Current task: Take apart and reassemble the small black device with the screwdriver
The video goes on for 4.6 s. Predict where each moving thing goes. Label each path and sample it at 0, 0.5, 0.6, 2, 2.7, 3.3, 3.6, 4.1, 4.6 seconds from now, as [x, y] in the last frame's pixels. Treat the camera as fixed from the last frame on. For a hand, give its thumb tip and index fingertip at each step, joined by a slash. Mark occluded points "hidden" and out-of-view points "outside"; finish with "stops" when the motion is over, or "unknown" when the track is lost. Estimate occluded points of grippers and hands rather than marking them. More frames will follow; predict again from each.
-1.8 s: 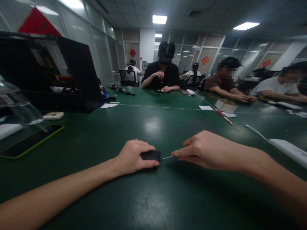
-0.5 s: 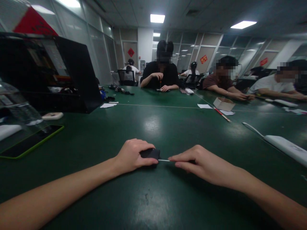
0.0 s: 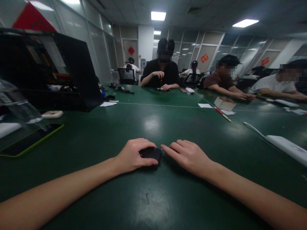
small black device body with green circuit board: [151, 158] [151, 157] [151, 158] [151, 146] [157, 150] [157, 151] [161, 144] [153, 141] [153, 146]
black device cover plate: [151, 153] [151, 152] [152, 154] [133, 127] [150, 143] [154, 146] [160, 138] [153, 144] [154, 149]
left hand: [157, 162]/[157, 149] [157, 163]/[158, 147] [157, 163]/[158, 147] [131, 123]/[141, 120] [149, 150]/[156, 136] [154, 156]/[155, 136] [143, 137]/[155, 135] [145, 140]/[150, 134] [152, 145]/[151, 139]
right hand: [171, 153]/[163, 146] [162, 150]/[156, 146] [163, 148]/[156, 143] [159, 156]/[157, 144] [160, 155]/[159, 143] [162, 157]/[167, 133] [167, 149]/[169, 133] [162, 142]/[159, 133] [156, 147]/[155, 138]

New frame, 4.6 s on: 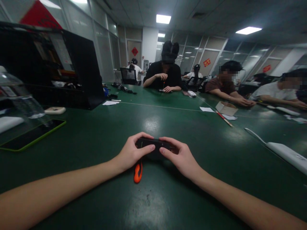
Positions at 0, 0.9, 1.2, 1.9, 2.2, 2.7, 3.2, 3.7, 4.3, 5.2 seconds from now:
small black device body with green circuit board: [156, 147] [152, 143] [153, 140] [154, 140] [155, 141] [155, 142] [155, 143] [154, 144] stops
black device cover plate: [157, 150] [154, 142] [155, 142] [155, 143] [155, 144] [155, 144] [155, 146] [155, 148] [155, 150] [155, 151]
left hand: [156, 146]/[154, 140] [155, 142]/[156, 138] [155, 144]/[157, 137] [155, 145]/[157, 137] [156, 145]/[158, 136] [155, 146]/[159, 139] [155, 147]/[160, 140] [156, 150]/[161, 141] [156, 153]/[160, 141] [155, 153]/[158, 140]
right hand: [160, 148]/[158, 139] [157, 151]/[150, 146] [156, 152]/[155, 145] [153, 158]/[155, 147] [153, 158]/[156, 146] [152, 159]/[155, 147] [152, 161]/[155, 149] [152, 164]/[153, 148] [152, 165]/[154, 150] [152, 167]/[154, 151]

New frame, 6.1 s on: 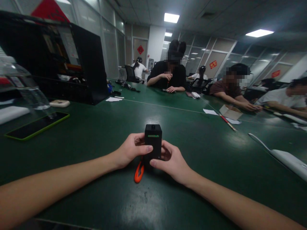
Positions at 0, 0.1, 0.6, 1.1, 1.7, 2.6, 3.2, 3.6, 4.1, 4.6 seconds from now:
small black device body with green circuit board: [153, 143] [152, 144] [144, 128] [138, 126] [144, 130] [143, 130] [142, 129] [142, 129] [144, 130] [145, 131]
black device cover plate: [153, 147] [153, 147] [144, 129] [138, 124] [145, 132] [146, 131] [147, 131] [147, 131] [148, 132] [151, 133]
orange and black screwdriver: [141, 167] [141, 167] [141, 167] [146, 172] [190, 147] [175, 156] [170, 157] [168, 156] [172, 158] [171, 156]
left hand: [153, 149]/[158, 140] [152, 149]/[157, 139] [147, 133]/[153, 130] [146, 128]/[144, 129] [155, 142]/[148, 135] [153, 143]/[147, 137] [151, 141]/[146, 125] [150, 143]/[145, 123] [150, 142]/[146, 123] [151, 144]/[147, 125]
right hand: [149, 165]/[150, 147] [148, 165]/[150, 147] [140, 141]/[141, 134] [144, 184]/[135, 176] [198, 155]/[205, 143] [181, 170]/[174, 167] [166, 151]/[165, 165] [164, 153]/[162, 162] [164, 151]/[163, 159] [166, 153]/[161, 154]

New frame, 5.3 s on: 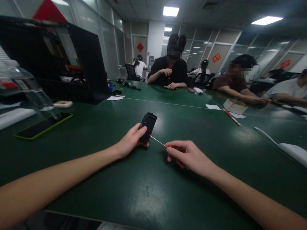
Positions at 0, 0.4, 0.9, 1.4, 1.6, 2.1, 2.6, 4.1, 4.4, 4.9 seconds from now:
orange and black screwdriver: [171, 150] [173, 143] [172, 147] [171, 148] [171, 148] [170, 148] [170, 148] [170, 149] [170, 150] [172, 161]
left hand: [148, 126]/[149, 130] [150, 131]/[150, 133] [151, 131]/[150, 132] [150, 132]/[150, 134] [151, 132]/[150, 134] [150, 132]/[150, 134] [151, 134]/[152, 130] [152, 135]/[151, 125] [152, 135]/[150, 124] [151, 136]/[149, 123]
right hand: [166, 147]/[161, 148] [169, 142]/[164, 140] [166, 146]/[162, 145] [166, 146]/[162, 145] [165, 146]/[162, 146] [165, 145]/[162, 147] [165, 145]/[163, 149] [165, 148]/[161, 146] [164, 150]/[161, 148] [162, 150]/[164, 159]

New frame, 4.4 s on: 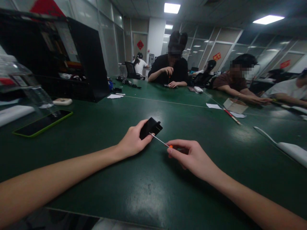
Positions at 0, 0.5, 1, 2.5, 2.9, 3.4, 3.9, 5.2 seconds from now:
orange and black screwdriver: [173, 149] [174, 160] [174, 159] [174, 159] [174, 157] [173, 159] [172, 161] [175, 155]
left hand: [154, 134]/[152, 123] [153, 135]/[151, 122] [153, 135]/[151, 122] [154, 136]/[152, 122] [153, 136]/[152, 122] [151, 127]/[149, 120] [151, 127]/[150, 120] [149, 123]/[154, 128]
right hand: [166, 149]/[163, 147] [164, 149]/[166, 158] [166, 147]/[167, 157] [166, 146]/[163, 160] [163, 153]/[167, 157] [163, 152]/[162, 156] [162, 153]/[156, 155] [158, 151]/[158, 151]

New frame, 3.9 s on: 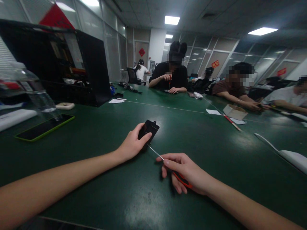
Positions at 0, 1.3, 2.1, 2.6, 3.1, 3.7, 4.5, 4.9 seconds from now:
small black device body with green circuit board: [147, 133] [148, 136] [165, 140] [164, 139] [164, 138] [165, 140] [162, 144] [158, 150]
black device cover plate: [149, 134] [149, 136] [166, 141] [165, 139] [166, 138] [166, 139] [163, 144] [159, 148]
orange and black screwdriver: [172, 169] [175, 162] [180, 158] [178, 159] [179, 161] [178, 161] [177, 159] [177, 158]
left hand: [152, 133]/[150, 126] [149, 129]/[154, 134] [169, 155]/[167, 157] [165, 154]/[161, 160] [160, 143]/[160, 162] [162, 150]/[159, 161] [167, 165]/[168, 162] [160, 163]/[161, 132]
right hand: [162, 160]/[156, 161] [158, 158]/[158, 157] [166, 149]/[168, 157] [164, 153]/[164, 153] [169, 146]/[169, 156] [166, 149]/[170, 156] [166, 155]/[167, 156] [165, 155]/[169, 159]

